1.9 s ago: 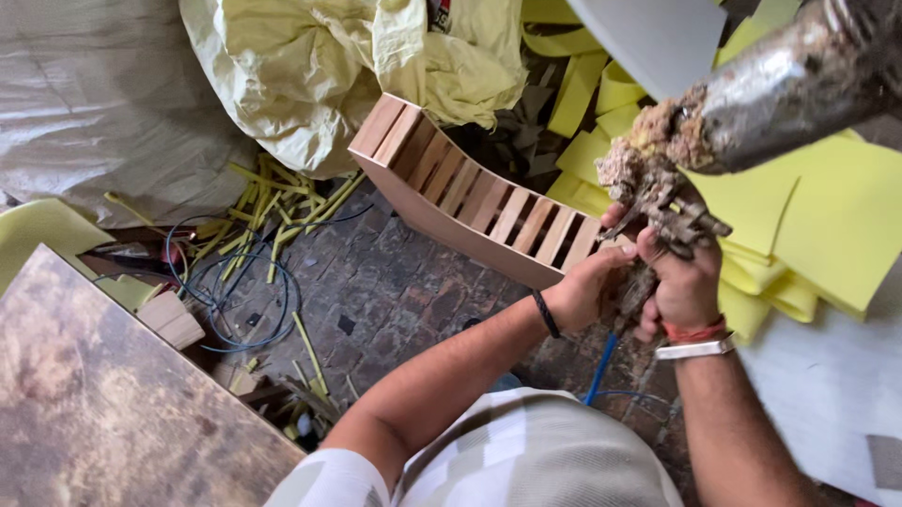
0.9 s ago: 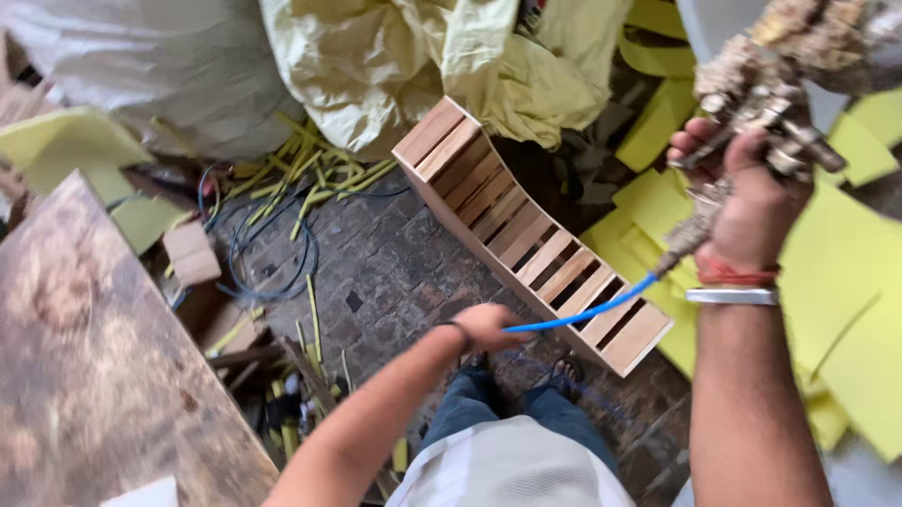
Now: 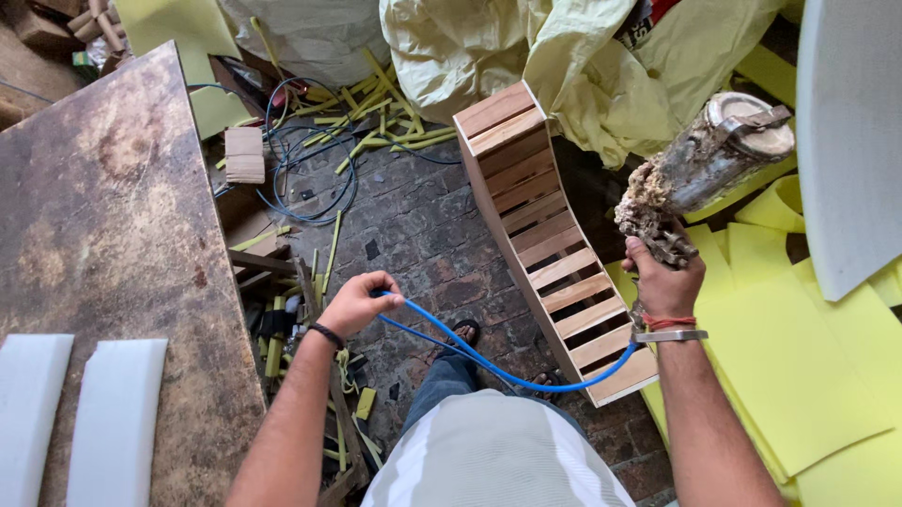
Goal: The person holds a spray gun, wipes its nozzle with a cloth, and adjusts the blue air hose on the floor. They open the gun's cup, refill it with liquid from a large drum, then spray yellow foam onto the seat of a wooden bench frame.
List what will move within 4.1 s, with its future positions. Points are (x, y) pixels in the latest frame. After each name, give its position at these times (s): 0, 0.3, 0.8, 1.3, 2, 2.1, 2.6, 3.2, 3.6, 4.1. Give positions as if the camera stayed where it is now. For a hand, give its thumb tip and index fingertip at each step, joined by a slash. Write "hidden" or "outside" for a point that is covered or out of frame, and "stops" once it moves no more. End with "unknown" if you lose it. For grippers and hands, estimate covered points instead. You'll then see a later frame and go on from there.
glue-crusted metal spray gun: (676, 190) (691, 201) (705, 221) (699, 233) (704, 268) (711, 273) (711, 298) (710, 319) (714, 349) (684, 401)
blue air hose: (500, 373) (505, 371) (508, 378) (510, 388) (511, 387) (511, 388) (517, 394) (519, 396) (511, 399) (464, 388)
left hand: (402, 304)/(396, 301) (428, 296)/(420, 290) (441, 300)/(433, 292) (454, 313)/(447, 301) (473, 323)/(468, 310) (476, 325)/(471, 311) (489, 334)/(484, 318) (495, 344)/(490, 326) (493, 340)/(492, 320) (465, 320)/(471, 302)
right hand: (632, 236)/(646, 217) (644, 250)/(659, 233) (653, 267)/(668, 249) (652, 285)/(664, 268) (662, 321)/(681, 303) (664, 327)/(679, 311) (665, 348)/(684, 330) (665, 367)/(676, 357) (662, 390)/(677, 380) (618, 423)/(638, 425)

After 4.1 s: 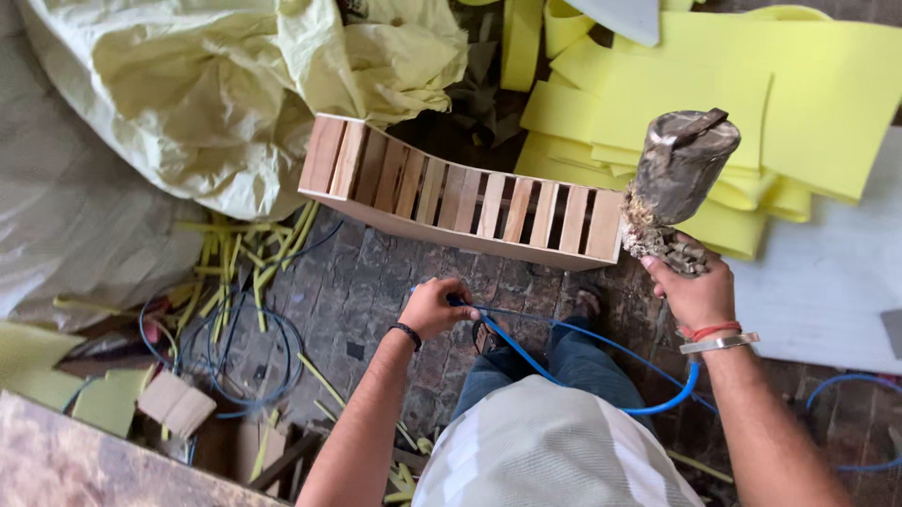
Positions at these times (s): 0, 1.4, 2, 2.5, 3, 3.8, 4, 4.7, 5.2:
glue-crusted metal spray gun: (665, 197) (729, 249) (754, 248) (740, 249) (692, 197) (520, 98) (494, 87) (433, 46) (470, 61)
blue air hose: (533, 362) (568, 379) (576, 379) (583, 377) (553, 358) (507, 325) (499, 309) (501, 268) (497, 280)
left hand: (478, 318)/(467, 302) (537, 354)/(524, 343) (538, 349)/(526, 337) (546, 350)/(533, 339) (508, 330)/(495, 321) (402, 308)/(389, 304) (403, 298)/(390, 295) (397, 293)/(384, 295) (392, 277)/(379, 277)
right hand: (647, 260)/(660, 246) (703, 312)/(722, 289) (720, 310)/(736, 288) (718, 310)/(742, 287) (669, 263)/(671, 251) (524, 175)/(526, 155) (508, 162)/(510, 128) (460, 114)/(451, 86) (485, 128)/(483, 104)

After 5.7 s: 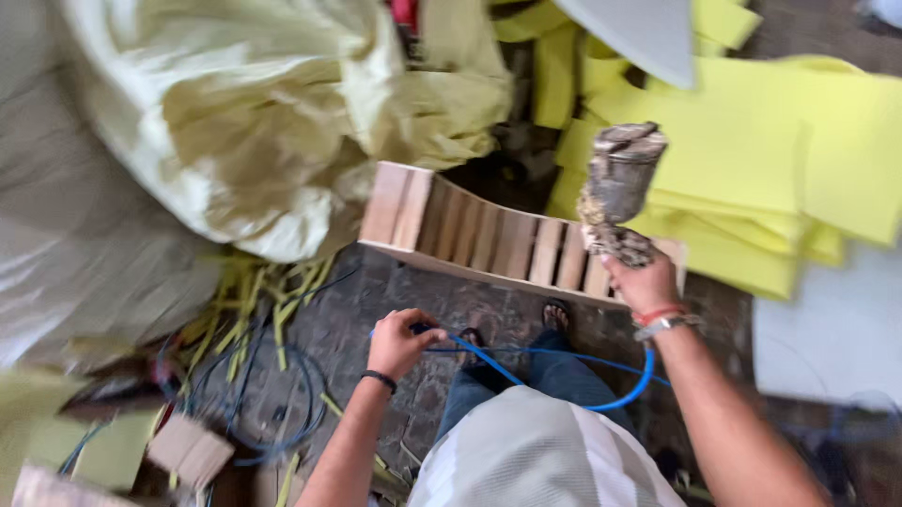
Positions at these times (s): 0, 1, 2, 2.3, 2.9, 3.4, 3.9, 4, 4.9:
glue-crusted metal spray gun: (616, 197) (793, 306) (606, 194) (547, 174) (577, 198) (606, 183) (603, 205) (609, 210) (663, 233)
blue air hose: (507, 373) (614, 433) (509, 392) (518, 385) (521, 392) (550, 393) (545, 399) (546, 397) (578, 382)
left hand: (445, 334)/(434, 324) (546, 357)/(530, 339) (436, 350)/(425, 345) (422, 346)/(408, 339) (445, 350)/(430, 341) (451, 354)/(437, 346) (475, 365)/(457, 356) (478, 365)/(460, 354) (523, 351)/(506, 337)
right hand: (607, 258)/(619, 240) (747, 353)/(765, 342) (593, 272)/(597, 272) (546, 252)/(548, 233) (577, 271)/(582, 252) (595, 253)/(599, 234) (599, 275)/(602, 261) (604, 280)/(606, 270) (658, 298)/(664, 276)

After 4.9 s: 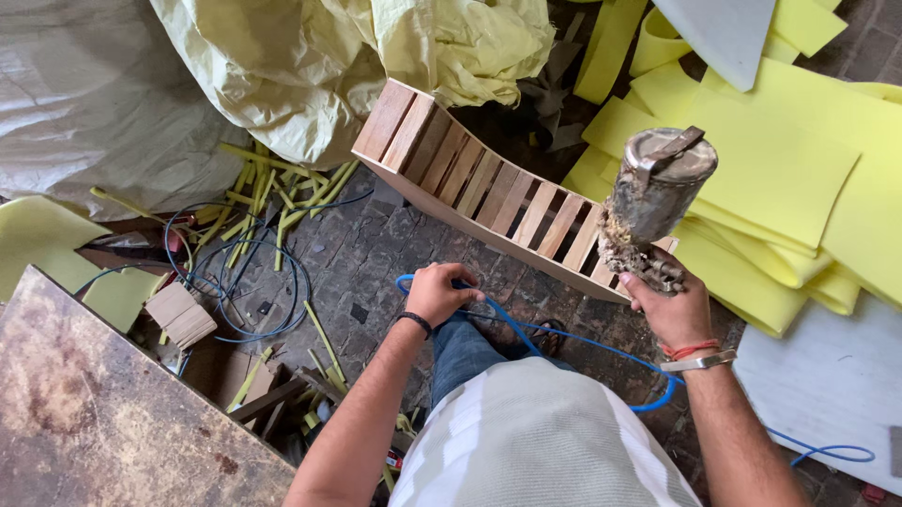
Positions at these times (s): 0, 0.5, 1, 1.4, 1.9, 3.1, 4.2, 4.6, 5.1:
glue-crusted metal spray gun: (647, 215) (653, 227) (667, 244) (685, 256) (699, 275) (745, 300) (774, 322) (787, 319) (669, 216)
blue air hose: (526, 339) (531, 342) (533, 351) (540, 359) (545, 364) (552, 378) (559, 399) (555, 399) (519, 373)
left hand: (483, 298)/(472, 282) (488, 302)/(478, 285) (491, 307)/(480, 289) (498, 302)/(490, 284) (506, 302)/(499, 283) (514, 312)/(505, 293) (515, 321)/(509, 300) (509, 315)/(502, 294) (457, 307)/(448, 291)
right hand: (623, 277)/(636, 259) (630, 288)/(643, 273) (640, 304)/(662, 283) (648, 312)/(670, 295) (655, 327)/(666, 323) (691, 349)/(715, 341) (715, 370)/(737, 359) (720, 356)/(747, 347) (635, 276)/(639, 268)

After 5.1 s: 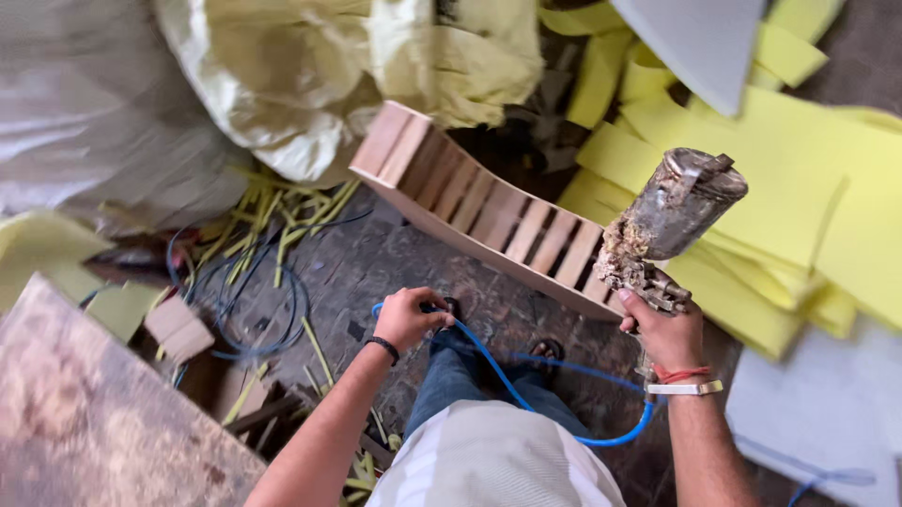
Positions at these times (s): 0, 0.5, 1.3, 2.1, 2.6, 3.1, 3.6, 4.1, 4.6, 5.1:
glue-crusted metal spray gun: (655, 232) (525, 121) (570, 145) (618, 241) (708, 331) (771, 402) (742, 296) (546, 129) (274, 281) (234, 400)
blue air hose: (512, 389) (508, 347) (489, 342) (471, 341) (481, 363) (506, 375) (512, 352) (465, 369) stops
left hand: (451, 321)/(442, 306) (391, 308)/(382, 303) (400, 276)/(392, 267) (429, 291)/(423, 272) (451, 299)/(450, 279) (491, 309)/(493, 290) (490, 286)/(486, 274) (362, 297)/(362, 289) (397, 491)/(382, 498) outside
right hand: (624, 291)/(628, 283) (520, 196)/(525, 177) (548, 213)/(557, 201) (579, 297)/(597, 282) (642, 366)/(671, 364) (689, 417)/(707, 410) (683, 337)/(680, 327) (538, 187)/(533, 182) (323, 301)/(309, 298) (289, 392)/(278, 394)

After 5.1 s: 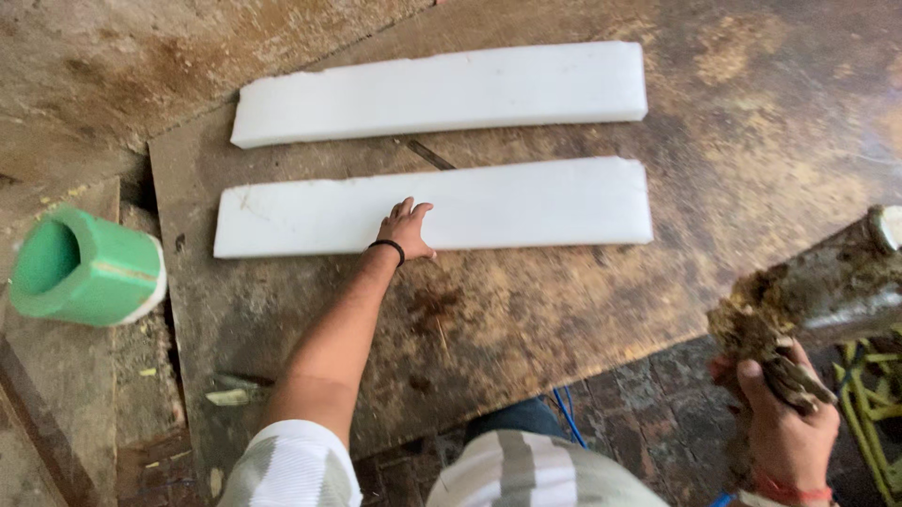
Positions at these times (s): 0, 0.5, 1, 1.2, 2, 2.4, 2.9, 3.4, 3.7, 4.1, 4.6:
glue-crusted metal spray gun: (789, 310) (784, 300) outside outside outside outside outside (896, 245) (866, 280) outside (856, 206)
long white foam strip: (434, 210) (445, 228) (588, 271) (590, 265) (578, 266) (578, 265) (589, 259) (586, 256) (595, 255) (607, 195) (605, 186)
left hand: (435, 259)/(429, 203) (428, 278)/(441, 195) (625, 282)/(614, 235) (590, 305)/(575, 259) (545, 303)/(559, 262) (547, 304)/(562, 261) (541, 300)/(562, 264) (539, 315)/(552, 287) (482, 337)/(461, 282) (495, 308)/(492, 270) (503, 298)/(506, 261)
right hand: (749, 362)/(752, 346) (740, 358)/(745, 346) (850, 325)/(859, 297) (868, 310)/(883, 281) outside outside (873, 376)/(883, 347) (812, 331)/(823, 299) (808, 366)/(827, 328) (840, 372)/(853, 340) (797, 294)/(826, 258)

